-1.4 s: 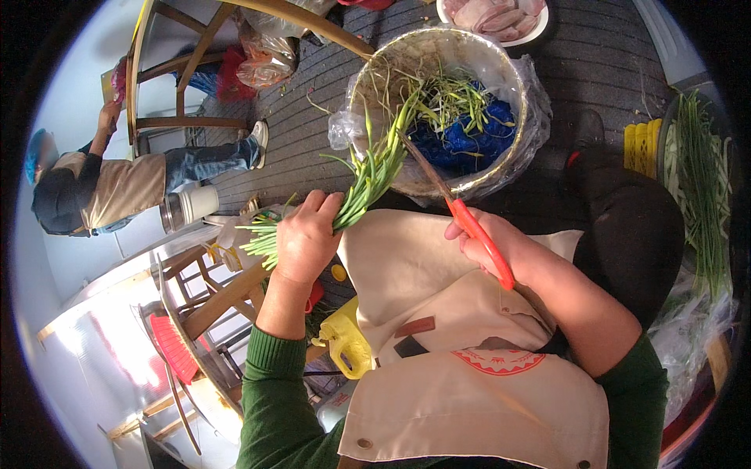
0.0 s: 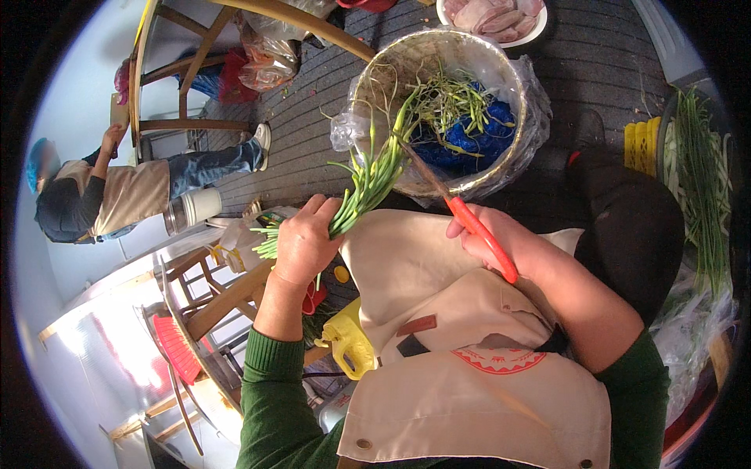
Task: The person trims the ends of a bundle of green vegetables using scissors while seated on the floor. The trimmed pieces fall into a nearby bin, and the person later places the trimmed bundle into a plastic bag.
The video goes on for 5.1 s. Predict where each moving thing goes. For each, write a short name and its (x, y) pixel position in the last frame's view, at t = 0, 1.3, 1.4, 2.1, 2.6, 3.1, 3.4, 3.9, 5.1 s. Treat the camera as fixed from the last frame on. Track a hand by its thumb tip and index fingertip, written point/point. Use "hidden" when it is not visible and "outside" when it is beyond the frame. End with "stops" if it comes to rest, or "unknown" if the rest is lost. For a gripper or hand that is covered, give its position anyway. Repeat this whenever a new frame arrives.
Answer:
bundle of green garlic scapes: (350, 208) (348, 203) (349, 203) (353, 206) (348, 206) (337, 212) (334, 218) (325, 215) (322, 216)
orange-handled scissors: (454, 203) (447, 214) (445, 214) (448, 210) (449, 208) (449, 203) (475, 171) (442, 202) (435, 221)
left hand: (342, 229)/(339, 207) (353, 227)/(348, 207) (353, 229)/(349, 207) (354, 225)/(349, 207) (356, 224)/(350, 201) (354, 225)/(352, 213) (355, 231)/(351, 223) (332, 224)/(339, 212) (319, 225)/(336, 214)
right hand: (467, 243)/(453, 234) (457, 257)/(443, 249) (456, 257)/(443, 251) (455, 250)/(448, 245) (452, 243)/(449, 242) (448, 239)/(448, 245) (463, 201)/(460, 207) (462, 253)/(436, 239) (453, 266)/(438, 259)

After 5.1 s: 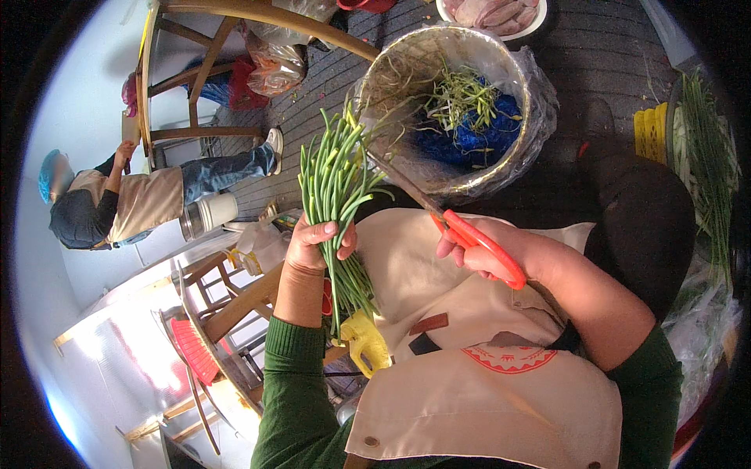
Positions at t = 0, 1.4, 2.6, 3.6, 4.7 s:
bundle of green garlic scapes: (333, 217) (337, 215) (363, 198) (420, 216) (358, 221)
orange-handled scissors: (444, 218) (451, 199) (468, 152) (474, 159) (485, 176)
left hand: (330, 226)/(347, 214) (336, 224)/(352, 211) (382, 212)/(369, 192) (438, 235)/(443, 168) (375, 224)/(367, 199)
right hand: (463, 262)/(448, 255) (471, 252)/(445, 237) (435, 192)/(440, 180) (418, 186)/(408, 147) (466, 203)/(470, 208)

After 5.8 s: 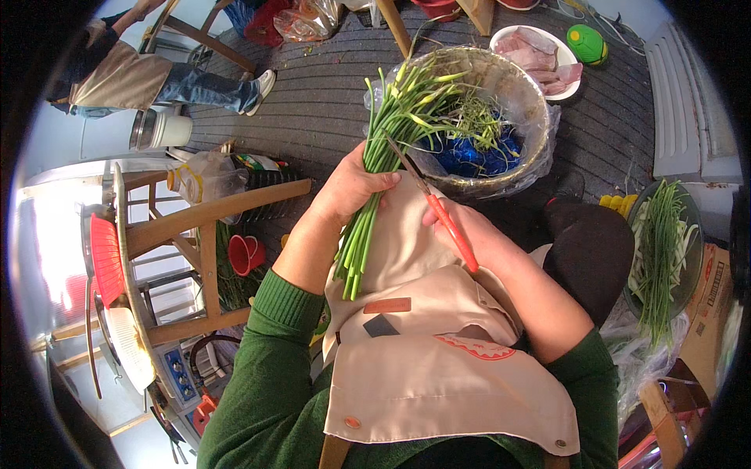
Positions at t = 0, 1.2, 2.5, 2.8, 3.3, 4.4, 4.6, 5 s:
orange-handled scissors: (432, 200) (444, 192) (453, 166) (456, 178) (440, 175) (433, 180) (438, 181) (454, 195)
left hand: (402, 176)/(396, 155) (401, 174)/(393, 153) (403, 176)/(395, 155) (397, 172)/(388, 158) (394, 173)/(387, 159) (393, 175)/(385, 159) (391, 173)/(384, 160) (388, 171)/(377, 162)
right hand: (438, 232)/(437, 229) (439, 228)/(434, 214) (445, 202)/(438, 197) (450, 218)/(438, 205) (440, 215)/(433, 211) (433, 207)/(439, 217) (433, 206)/(437, 216) (448, 233)/(435, 220)

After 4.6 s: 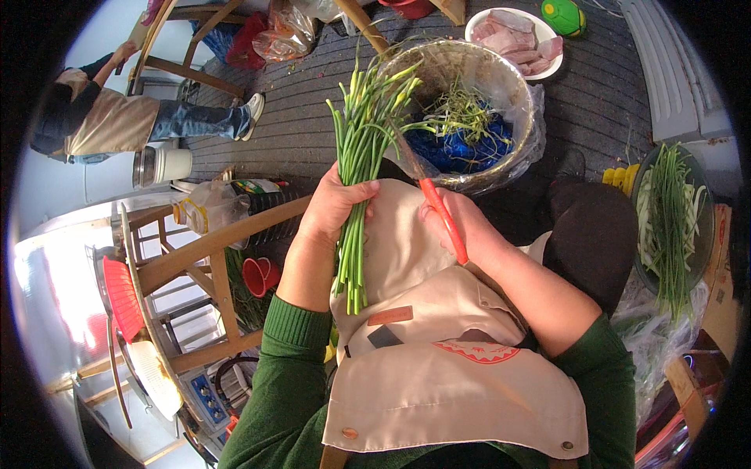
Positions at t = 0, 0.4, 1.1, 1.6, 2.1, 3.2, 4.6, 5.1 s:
orange-handled scissors: (426, 184) (445, 195) (453, 189) (454, 173) (466, 157) (438, 158) (430, 176) (442, 177)
left hand: (377, 183)/(369, 171) (374, 182)/(362, 174) (373, 182)/(362, 172) (377, 185)/(367, 168) (381, 187)/(372, 168) (385, 189)/(376, 168) (373, 189)/(357, 159) (371, 185)/(356, 159)
right hand: (424, 209)/(430, 219) (442, 235)/(429, 223) (444, 227)/(434, 219) (443, 203)/(436, 205) (447, 196)/(439, 191) (433, 196)/(422, 195) (436, 221)/(418, 212) (432, 207)/(426, 211)

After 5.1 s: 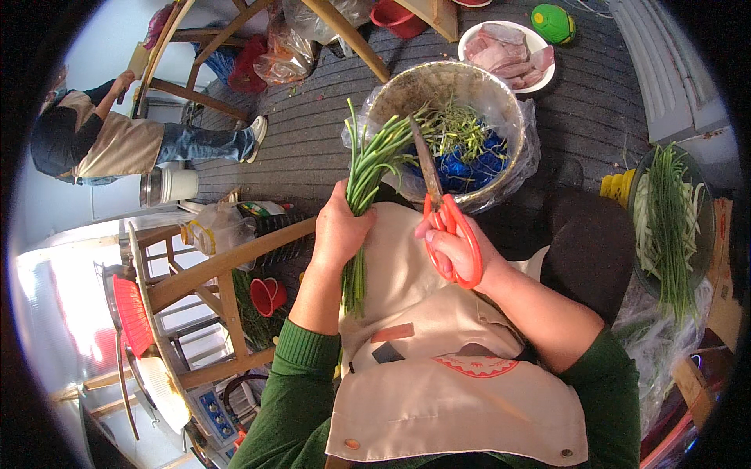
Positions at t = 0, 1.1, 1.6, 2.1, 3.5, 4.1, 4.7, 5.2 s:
bundle of green garlic scapes: (359, 205) (436, 194) (394, 138) (389, 140) (376, 136) (377, 136) (383, 135) (376, 132)
orange-handled scissors: (437, 199) (516, 95) (494, 79) (484, 95) (454, 174) (457, 178) (452, 177) (452, 191)
left hand: (370, 209)/(355, 184) (456, 215)/(456, 191) (401, 130)/(414, 127) (389, 124)/(402, 132) (381, 119)/(376, 116) (383, 120)/(381, 116) (386, 117)/(388, 116) (391, 119)/(384, 116)
right hand: (428, 229)/(422, 233) (457, 130)/(480, 113) (446, 111)/(460, 97) (435, 122)/(449, 111) (447, 192)/(445, 203) (455, 211)/(443, 212) (453, 207)/(435, 209) (455, 229)/(436, 225)

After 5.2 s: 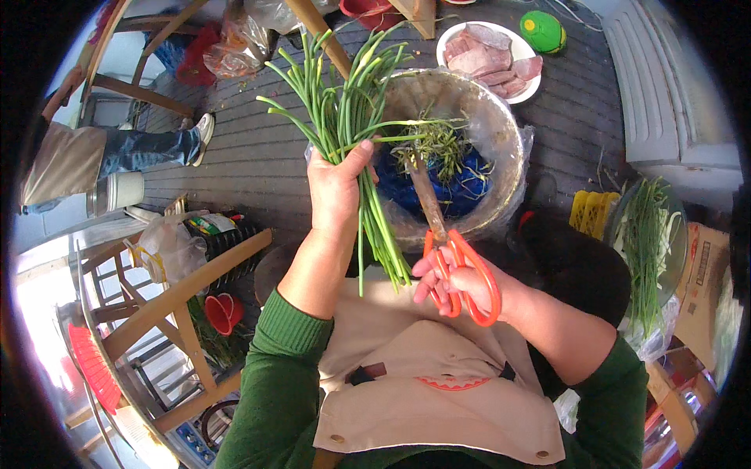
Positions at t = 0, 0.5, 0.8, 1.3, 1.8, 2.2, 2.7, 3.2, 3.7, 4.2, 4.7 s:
bundle of green garlic scapes: (350, 158) (364, 166) (370, 169) (371, 172) (381, 180) (385, 182) (387, 184) (389, 183) (382, 180) (370, 173) (373, 176)
orange-handled scissors: (440, 234) (443, 207) (452, 205) (457, 185) (462, 180) (461, 176) (459, 184) (454, 186) (461, 181) (452, 193) (455, 189)
left hand: (370, 142)/(360, 137) (387, 154)/(376, 148) (391, 160)/(384, 153) (394, 165)/(388, 155) (401, 174)/(396, 162) (409, 182)/(403, 170) (409, 184)/(404, 174) (410, 188)/(406, 178) (403, 181)/(398, 169) (391, 174)/(385, 160) (394, 176)/(388, 163)
right hand: (445, 282)/(420, 270) (442, 248)/(428, 248) (447, 243)/(438, 241) (453, 211)/(451, 202) (453, 205)/(464, 216) (468, 226)/(451, 217) (466, 228)/(479, 235) (452, 225)/(469, 239) (458, 221)/(455, 224) (458, 243)/(440, 234) (461, 239)/(442, 229)

